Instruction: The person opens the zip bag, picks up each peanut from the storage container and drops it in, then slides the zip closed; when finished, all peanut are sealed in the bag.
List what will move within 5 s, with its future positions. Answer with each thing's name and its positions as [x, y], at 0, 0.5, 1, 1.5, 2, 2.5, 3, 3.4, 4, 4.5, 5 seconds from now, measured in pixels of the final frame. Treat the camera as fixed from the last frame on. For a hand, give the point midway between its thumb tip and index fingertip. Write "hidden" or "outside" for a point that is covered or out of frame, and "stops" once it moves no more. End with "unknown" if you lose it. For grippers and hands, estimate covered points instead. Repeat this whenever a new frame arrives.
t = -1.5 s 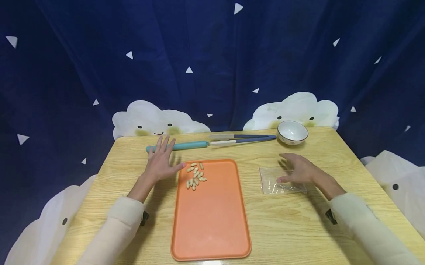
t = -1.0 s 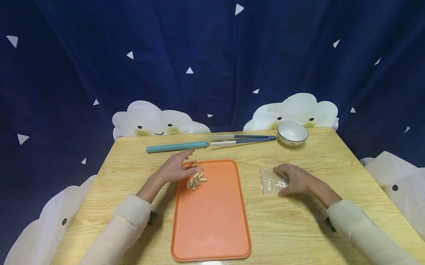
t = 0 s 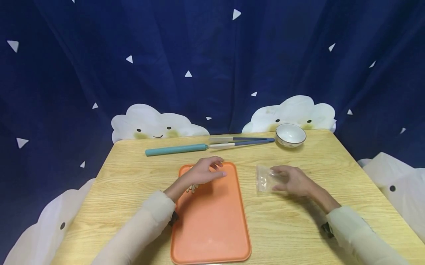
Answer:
clear plastic zip bag: [274, 180] [267, 180] [266, 181] [267, 182] [267, 182] [268, 188] [265, 190] [265, 192] [264, 188] stops
left hand: [227, 167] [243, 172] [251, 176] [253, 176] [252, 178] [254, 179] [257, 181] [258, 182] [253, 174] [256, 175] [258, 178]
right hand: [273, 179] [265, 180] [265, 180] [265, 182] [265, 181] [260, 180] [260, 183] [263, 186] [264, 177] stops

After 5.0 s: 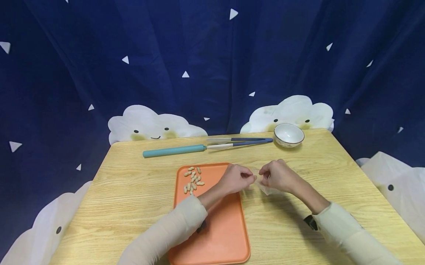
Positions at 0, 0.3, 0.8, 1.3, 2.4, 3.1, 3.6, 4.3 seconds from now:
left hand: [256, 179] [256, 181] [254, 183] [252, 182] [250, 182] [220, 169] [194, 165] [189, 175]
right hand: [262, 178] [265, 177] [267, 177] [262, 181] [258, 186] [254, 178] [256, 178] [257, 174]

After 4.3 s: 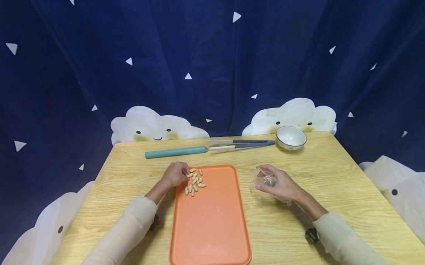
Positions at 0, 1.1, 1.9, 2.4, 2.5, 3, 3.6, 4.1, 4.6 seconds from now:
peanut in shell: [190, 175] [242, 169] hidden hidden hidden hidden hidden hidden hidden
peanut in shell: [193, 170] [193, 170] [193, 170] [193, 170] [193, 170] [193, 170] [194, 172] [195, 170] [209, 166]
left hand: [191, 177] [242, 169] [242, 170] [207, 164] [202, 164] [195, 169] [196, 172] [196, 169] [210, 166]

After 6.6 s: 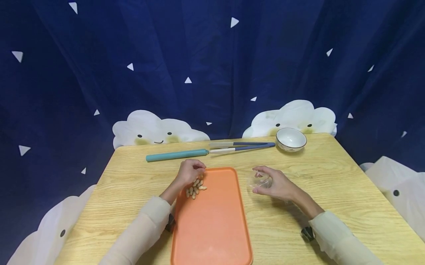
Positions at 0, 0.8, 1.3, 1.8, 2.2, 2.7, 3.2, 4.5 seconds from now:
peanut in shell: hidden [204, 176] [209, 172] [232, 172] [253, 178] hidden hidden hidden
left hand: [207, 169] [205, 175] [211, 171] [234, 172] [253, 177] [247, 174] [220, 172] [198, 179]

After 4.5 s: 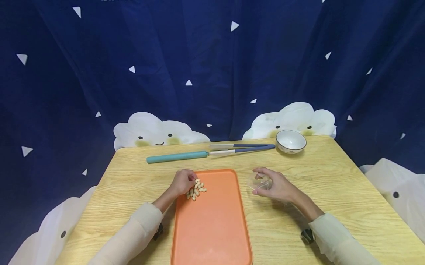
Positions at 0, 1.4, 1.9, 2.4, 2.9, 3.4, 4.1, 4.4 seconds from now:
peanut in shell: [197, 180] [243, 173] [252, 182] hidden hidden hidden hidden hidden
peanut in shell: [197, 185] [197, 185] [197, 185] [197, 185] [197, 185] [197, 184] [199, 179] [210, 177]
left hand: [198, 181] [243, 173] [252, 178] [229, 173] [205, 176] [199, 184] [202, 180] [213, 175]

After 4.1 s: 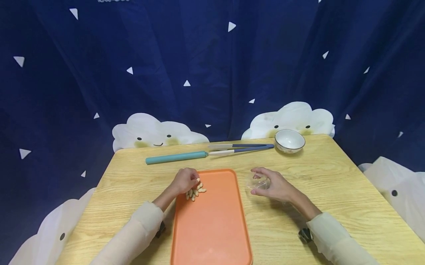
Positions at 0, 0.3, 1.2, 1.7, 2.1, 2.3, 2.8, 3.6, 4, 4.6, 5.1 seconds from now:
peanut in shell: [198, 180] [209, 177] [254, 181] hidden hidden hidden hidden hidden hidden hidden hidden
peanut in shell: [200, 186] [200, 186] [200, 186] [200, 186] [200, 186] [200, 186] [201, 186] [206, 177] [223, 172] [253, 179] hidden
left hand: [201, 180] [212, 175] [253, 178] [241, 176] [219, 175] [210, 177] [204, 184] [209, 177] [225, 172] [252, 176] [247, 175]

